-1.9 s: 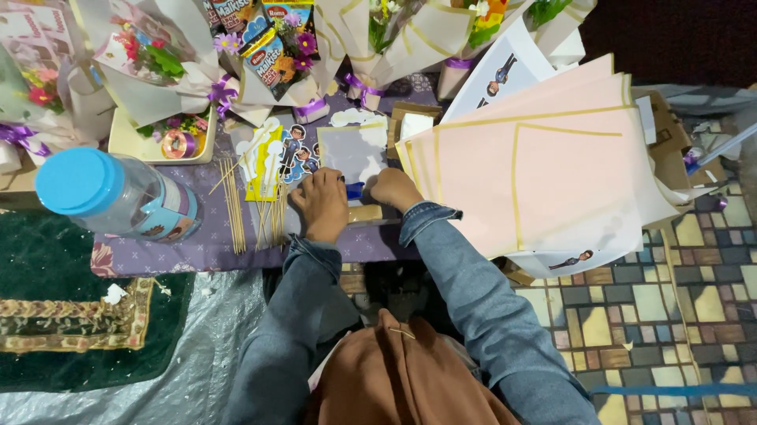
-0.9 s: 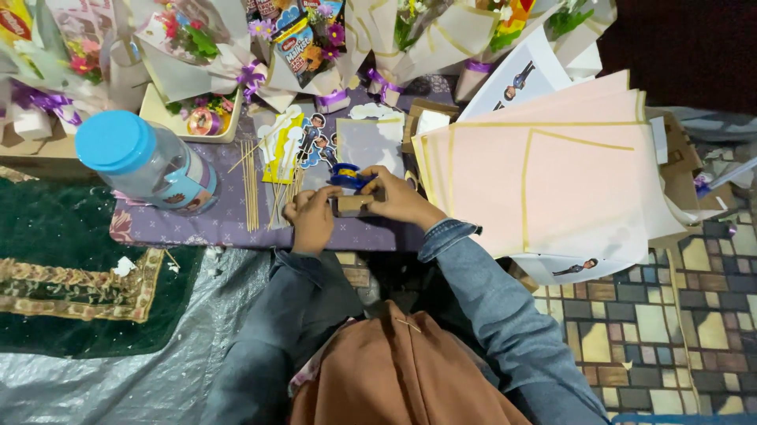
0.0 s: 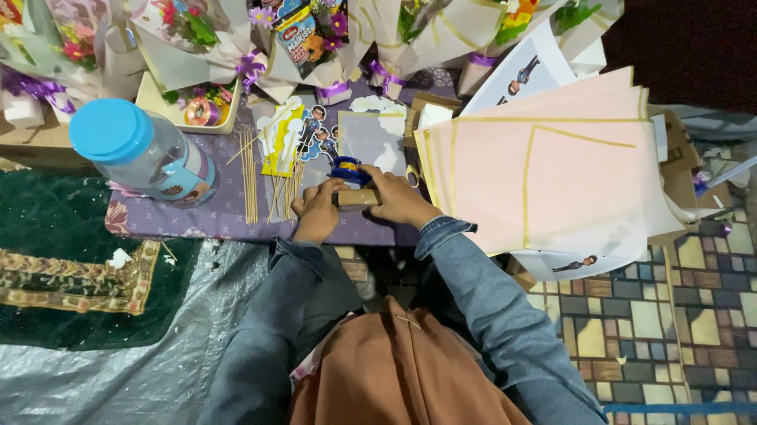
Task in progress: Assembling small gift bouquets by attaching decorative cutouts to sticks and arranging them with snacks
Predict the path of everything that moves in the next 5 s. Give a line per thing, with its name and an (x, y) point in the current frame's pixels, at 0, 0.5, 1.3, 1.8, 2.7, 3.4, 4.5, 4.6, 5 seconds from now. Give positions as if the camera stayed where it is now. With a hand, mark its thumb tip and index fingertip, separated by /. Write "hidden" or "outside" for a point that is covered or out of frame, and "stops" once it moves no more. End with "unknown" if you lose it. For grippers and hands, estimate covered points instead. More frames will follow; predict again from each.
left hand: (328, 208)/(343, 183) (345, 221)/(348, 194) (349, 205)/(350, 197) (347, 204)/(353, 192) (348, 201)/(346, 200) (341, 205)/(360, 190) (341, 203)/(360, 196) (342, 202)/(360, 196) (352, 211)/(355, 199)
right hand: (371, 213)/(361, 167) (371, 210)/(361, 166) (383, 188)/(376, 167) (367, 207)/(366, 205) (364, 206)/(360, 206) (368, 208)/(366, 211) (363, 207)/(369, 216) (363, 208)/(370, 217) (378, 222)/(383, 228)

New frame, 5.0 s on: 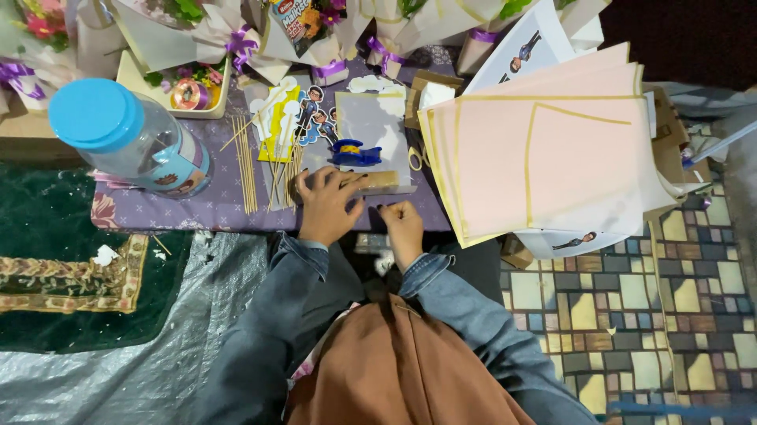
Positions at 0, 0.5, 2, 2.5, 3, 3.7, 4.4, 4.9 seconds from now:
left hand: (359, 198)/(362, 186) (358, 198)/(360, 187) (366, 172)/(367, 166) (367, 187)/(364, 170) (360, 186)/(364, 169) (363, 187)/(366, 175) stops
right hand: (383, 209)/(388, 215) (405, 252)/(409, 253) (443, 203)/(436, 197) (411, 188)/(411, 175) (406, 191)/(409, 174) (412, 193)/(412, 172) stops

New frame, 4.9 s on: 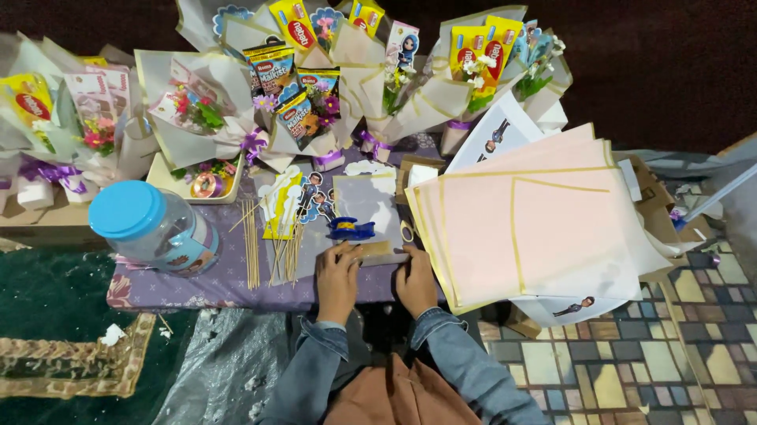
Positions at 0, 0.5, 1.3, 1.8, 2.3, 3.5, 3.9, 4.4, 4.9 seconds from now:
left hand: (357, 264)/(359, 252) (356, 260)/(356, 259) (355, 268)/(354, 238) (348, 235)/(349, 215) stops
right hand: (406, 267)/(404, 247) (408, 264)/(408, 240) (389, 224)/(383, 221) (374, 222)/(366, 221) (365, 225)/(366, 227) (378, 226)/(382, 227) (381, 226)/(383, 227) (377, 223)/(387, 225) (383, 221)/(383, 217)

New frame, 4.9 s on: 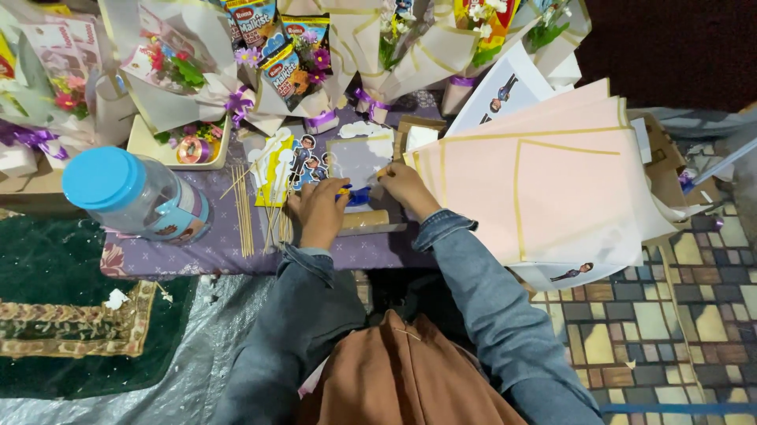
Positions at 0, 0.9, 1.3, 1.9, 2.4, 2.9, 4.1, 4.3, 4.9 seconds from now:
strip of clear tape: (373, 181) (365, 222) (372, 233) (370, 236) (371, 245) (372, 247) (363, 219) (359, 218) (356, 220)
left hand: (345, 198)/(348, 183) (341, 237)/(337, 214) (376, 247)/(368, 232) (373, 247)/(371, 248) (370, 263)/(369, 264) (371, 261)/(372, 262) (325, 246)/(324, 236) (336, 240)/(334, 222) (339, 229)/(336, 213)
right hand: (380, 184)/(380, 180) (398, 226)/(390, 208) (388, 248)/(374, 226) (383, 252)/(372, 231) (388, 234)/(373, 229) (382, 238)/(374, 243) (389, 211)/(388, 214) (377, 211)/(376, 213) (374, 207)/(372, 208)

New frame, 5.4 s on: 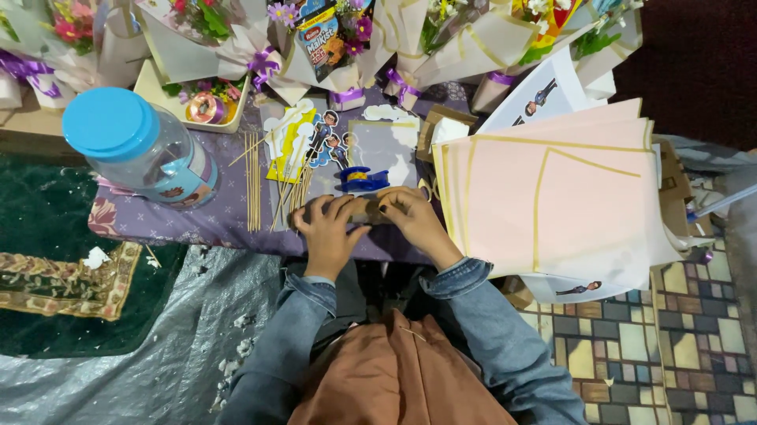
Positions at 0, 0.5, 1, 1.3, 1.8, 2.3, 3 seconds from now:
right hand: (383, 207)/(381, 207) (374, 207)/(371, 207) (370, 212)/(366, 211) (371, 209)/(366, 209) (363, 219)/(370, 210) (365, 220)/(369, 207) (366, 219)/(372, 193)

